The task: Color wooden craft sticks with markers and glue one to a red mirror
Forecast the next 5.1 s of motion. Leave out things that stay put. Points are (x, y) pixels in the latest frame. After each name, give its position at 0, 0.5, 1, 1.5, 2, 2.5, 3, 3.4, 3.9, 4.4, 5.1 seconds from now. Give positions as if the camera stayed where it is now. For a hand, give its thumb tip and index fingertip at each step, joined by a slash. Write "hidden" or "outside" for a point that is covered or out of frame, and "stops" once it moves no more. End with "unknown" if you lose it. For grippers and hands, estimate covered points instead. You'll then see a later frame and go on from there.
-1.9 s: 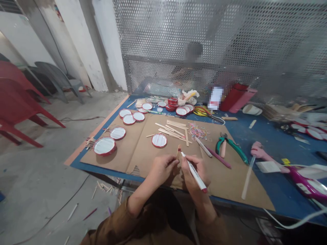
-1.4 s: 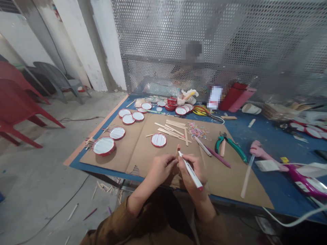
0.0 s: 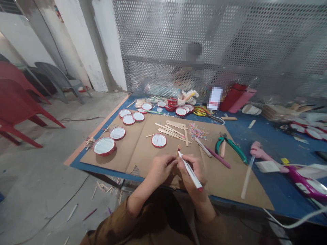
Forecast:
wooden craft stick with red mark: (178, 153) (178, 153) (178, 153) (179, 153) (176, 153) (178, 151) (173, 154) (172, 152) stops
white marker with red end: (191, 172) (192, 172) (191, 171) (192, 171) (196, 168) (188, 163) (212, 149) (210, 141) stops
peach marker: (223, 148) (223, 148) (223, 148) (223, 148) (223, 148) (223, 148) (223, 148) (223, 148) (223, 153) (234, 147) (204, 156)
left hand: (175, 161)/(180, 164) (175, 161)/(179, 164) (175, 161)/(179, 164) (176, 161)/(179, 164) (174, 159)/(177, 162) (174, 160)/(177, 164) (170, 160)/(171, 165) (168, 160)/(171, 163) (169, 161)/(171, 164) (171, 161)/(171, 168) (169, 161)/(169, 169)
right hand: (180, 160)/(181, 158) (180, 160)/(181, 158) (180, 160)/(181, 157) (182, 159)/(183, 157) (187, 158)/(186, 153) (179, 156)/(179, 151) (214, 146)/(205, 139) (240, 136)/(234, 128) (224, 149)/(223, 153) (228, 140)/(225, 140) (207, 154)/(197, 148)

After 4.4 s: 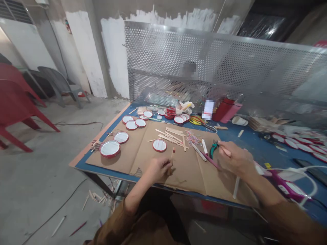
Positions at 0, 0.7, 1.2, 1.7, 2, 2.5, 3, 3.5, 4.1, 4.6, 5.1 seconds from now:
light grey marker: (199, 152) (199, 152) (196, 143) (196, 161) (194, 167) (185, 171) (184, 170) (185, 170) (185, 171) (184, 171) (187, 171)
peach marker: (225, 150) (200, 159) (195, 156) stops
right hand: (220, 145)/(218, 145) (202, 158)/(194, 153) (198, 141)/(198, 136) (190, 161)/(187, 151) (184, 157)/(183, 156) (177, 162)/(178, 159) (176, 162)/(176, 158) (176, 162)/(176, 159) (175, 162)/(176, 160) (176, 162)/(175, 161) (180, 162)/(179, 161)

